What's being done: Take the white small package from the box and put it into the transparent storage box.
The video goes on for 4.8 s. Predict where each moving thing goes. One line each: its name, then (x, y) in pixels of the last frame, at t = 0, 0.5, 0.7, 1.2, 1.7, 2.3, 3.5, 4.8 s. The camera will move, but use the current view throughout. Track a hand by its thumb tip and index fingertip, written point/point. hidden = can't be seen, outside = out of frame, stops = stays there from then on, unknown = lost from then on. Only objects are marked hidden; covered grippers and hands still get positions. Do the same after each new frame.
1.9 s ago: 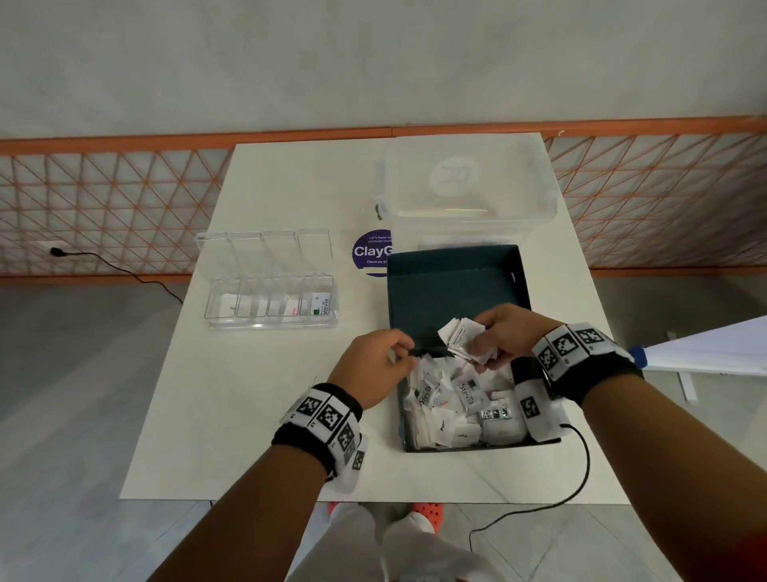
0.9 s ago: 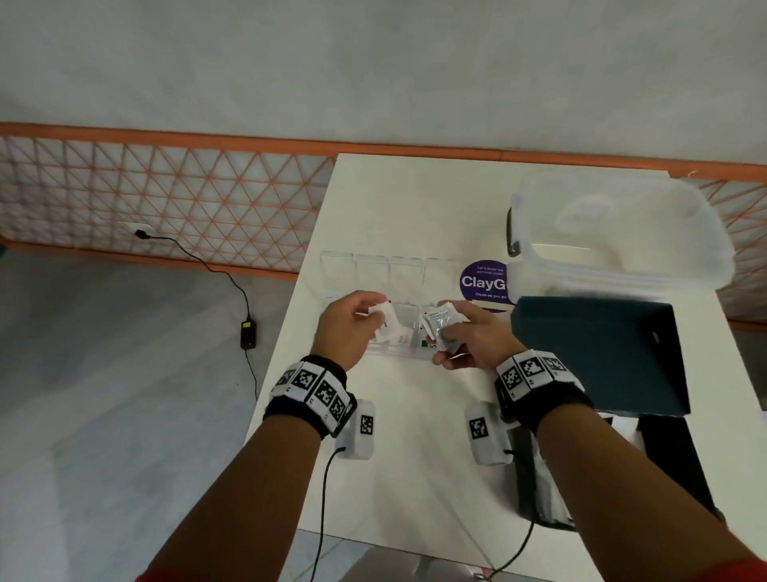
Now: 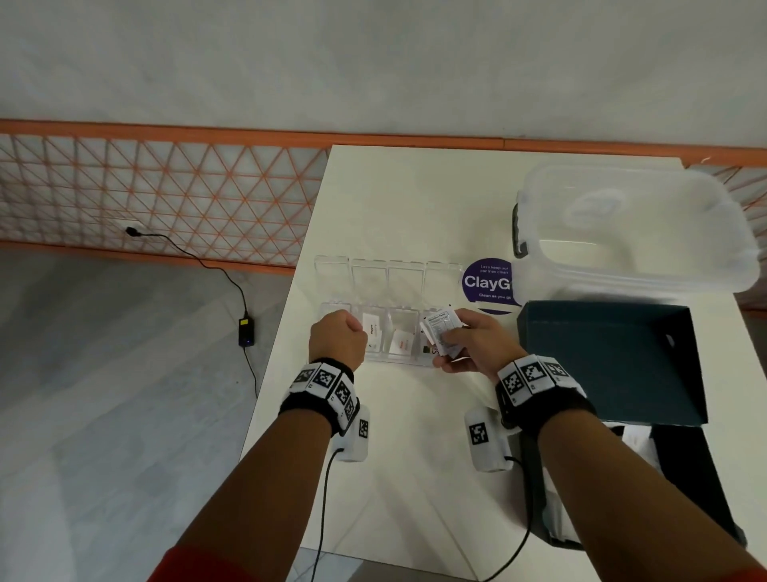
first bunch of white packets: (440, 329) (436, 329) (434, 329) (410, 330) (418, 346) (443, 365) (459, 360) (438, 346)
white packet with green mark: hidden hidden hidden hidden hidden (412, 350) (439, 333) hidden
left hand: (356, 332)/(363, 330) (360, 338)/(364, 347) (361, 335)/(367, 339) (406, 332)/(398, 316) (401, 339)/(404, 336) (411, 338)/(415, 340) (440, 332)/(437, 334) (363, 323)/(369, 328)
right hand: (444, 339)/(432, 326) (439, 338)/(428, 324) (437, 337)/(427, 324) (406, 349)/(409, 333) (424, 343)/(423, 341) (447, 364)/(435, 351) (457, 354)/(457, 345) (437, 348)/(433, 342)

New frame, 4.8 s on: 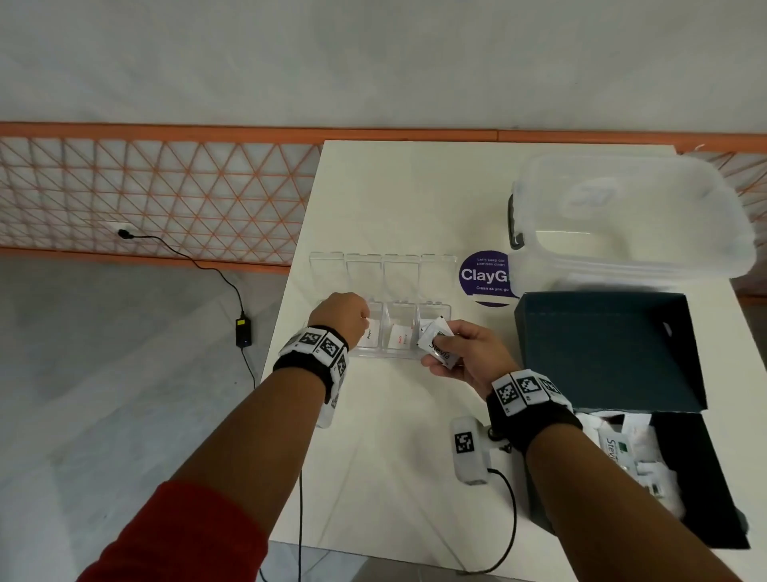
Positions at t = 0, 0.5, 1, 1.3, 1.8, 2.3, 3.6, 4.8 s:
first bunch of white packets: (436, 340) (428, 341) (424, 349) (441, 334) (473, 338) (474, 329) (470, 326) (402, 334)
white Stevia packet: hidden hidden (408, 365) (404, 350) (432, 335) hidden hidden hidden
left hand: (360, 319)/(366, 324) (361, 325)/(369, 322) (410, 346)/(413, 338) (394, 342)/(406, 317) (417, 318)/(429, 317) (427, 327)/(435, 338) (427, 332)/(423, 337) (407, 335)/(408, 322)
right hand: (435, 342)/(431, 336) (425, 345)/(423, 336) (413, 358)/(422, 348) (445, 342)/(448, 338) (477, 346)/(481, 341) (478, 335)/(481, 332) (475, 334)/(475, 328) (413, 343)/(411, 329)

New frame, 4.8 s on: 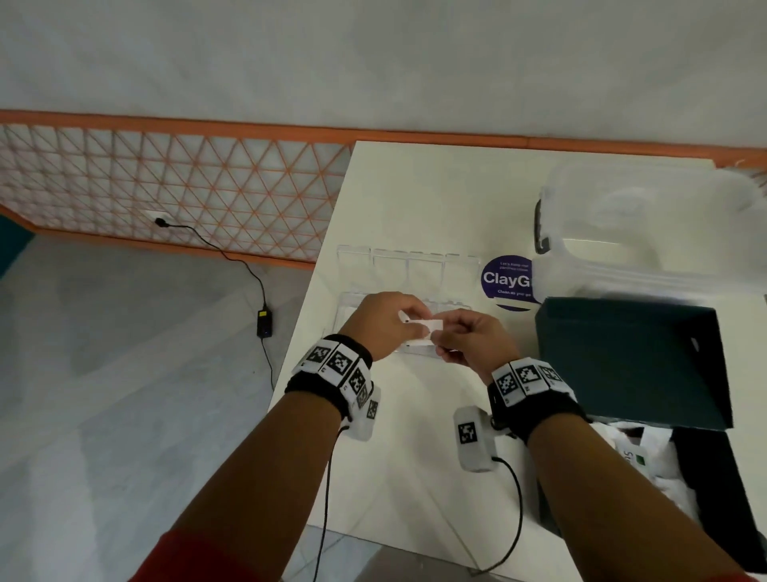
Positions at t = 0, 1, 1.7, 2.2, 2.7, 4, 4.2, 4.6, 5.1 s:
second bunch of white packets: hidden hidden hidden hidden hidden (655, 448) (663, 442) (621, 415) (511, 369)
left hand: (428, 329)/(430, 317) (382, 322)/(381, 326) (445, 354)/(450, 355) (550, 425)/(554, 424) (570, 451)/(578, 448) (575, 445)/(583, 444) (580, 441)/(590, 438) (626, 404)/(607, 348) (509, 356)/(500, 326)
right hand: (433, 338)/(432, 325) (455, 336)/(456, 327) (512, 343)/(511, 339) (599, 416)/(600, 417) (642, 483)/(629, 468) (659, 467)/(655, 451) (658, 455)/(651, 431) (621, 426)/(606, 406) (518, 378)/(501, 346)

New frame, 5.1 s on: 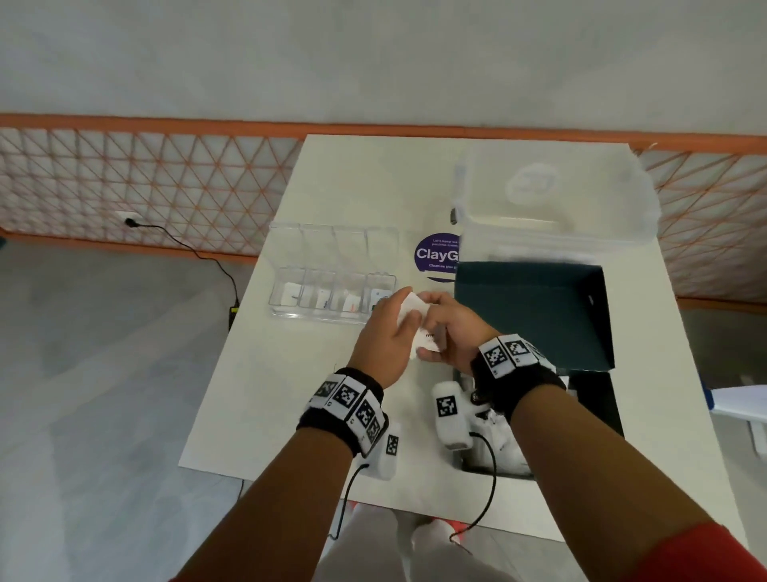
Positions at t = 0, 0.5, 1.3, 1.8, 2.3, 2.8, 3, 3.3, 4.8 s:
second bunch of white packets: (418, 323) (371, 312) (371, 297) (376, 299) (365, 295) (384, 293) (383, 298) (383, 300) (378, 292)
left hand: (413, 309)/(409, 285) (360, 286)/(367, 270) (344, 289)/(339, 284) (331, 284)/(330, 277) (339, 281)/(344, 266) (336, 282)/(346, 278) (341, 281)/(359, 275) (338, 287)/(350, 285) (352, 289)/(351, 276)
right hand: (423, 330)/(412, 304) (358, 285)/(348, 282) (364, 304)/(365, 280) (367, 305)/(365, 283) (362, 305)/(355, 290) (378, 299)/(370, 286) (379, 306)/(371, 292) (377, 307)/(373, 293) (363, 297)/(363, 287)

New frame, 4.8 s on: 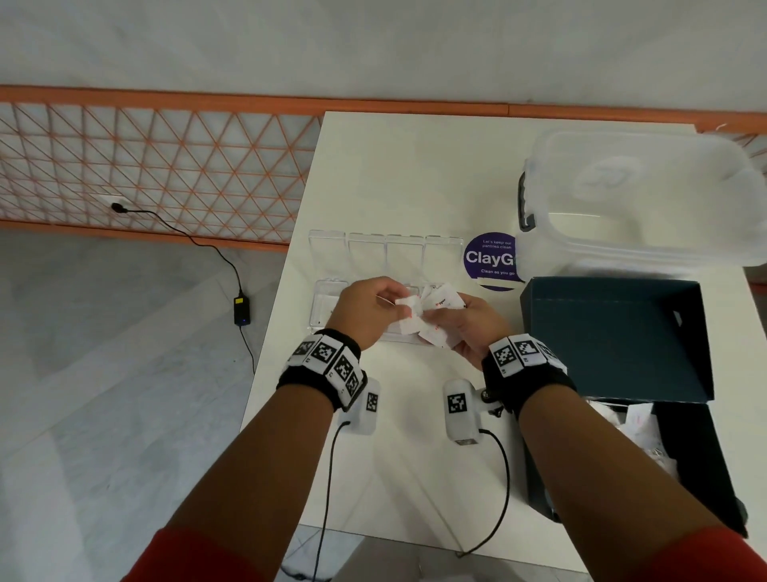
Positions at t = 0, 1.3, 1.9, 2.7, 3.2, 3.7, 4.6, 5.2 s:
second bunch of white packets: (439, 312) (442, 316) (454, 314) (450, 330) (451, 322) (427, 319) (424, 324) (411, 310)
white packet with red print: hidden hidden (424, 311) (399, 317) (404, 316) hidden hidden hidden
left hand: (409, 310)/(409, 296) (418, 302)/(415, 307) (419, 329)/(413, 314) (395, 300)/(402, 299) (395, 304)/(403, 294) (419, 317)/(418, 289) (360, 294)/(365, 292) (371, 280)/(372, 286)
right hand: (422, 319)/(419, 305) (435, 321)/(427, 303) (432, 315)/(433, 298) (434, 325)/(429, 317) (442, 309)/(430, 306) (420, 317)/(415, 308) (413, 323)/(409, 311) (401, 310)/(398, 298)

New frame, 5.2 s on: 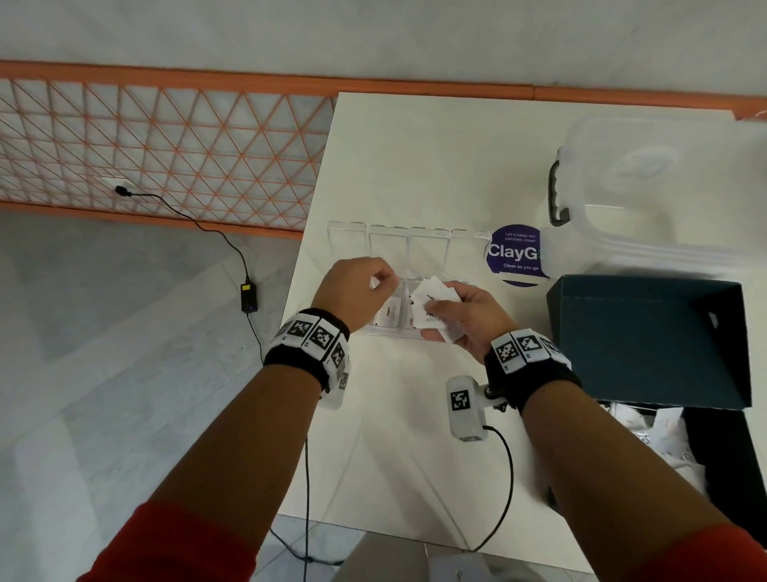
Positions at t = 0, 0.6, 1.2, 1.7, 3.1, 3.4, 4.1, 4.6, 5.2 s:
white packet with black print: hidden (397, 291) (384, 304) (385, 307) hidden hidden hidden hidden hidden
white packet with black print: hidden hidden hidden hidden hidden hidden (397, 298) (381, 307) hidden
left hand: (394, 275)/(394, 282) (401, 296)/(400, 274) (383, 292)/(388, 286) (383, 300)/(388, 286) (370, 299)/(377, 295) (385, 297)/(382, 299) (394, 279)/(397, 273) (379, 288)/(386, 286) (418, 286)/(416, 283)
right hand: (423, 307)/(421, 295) (421, 301)/(421, 291) (425, 304)/(423, 295) (424, 301)/(421, 294) (431, 300)/(427, 291) (429, 297)/(423, 290) (428, 295)/(420, 293) (438, 296)/(431, 293) (420, 304)/(421, 298)

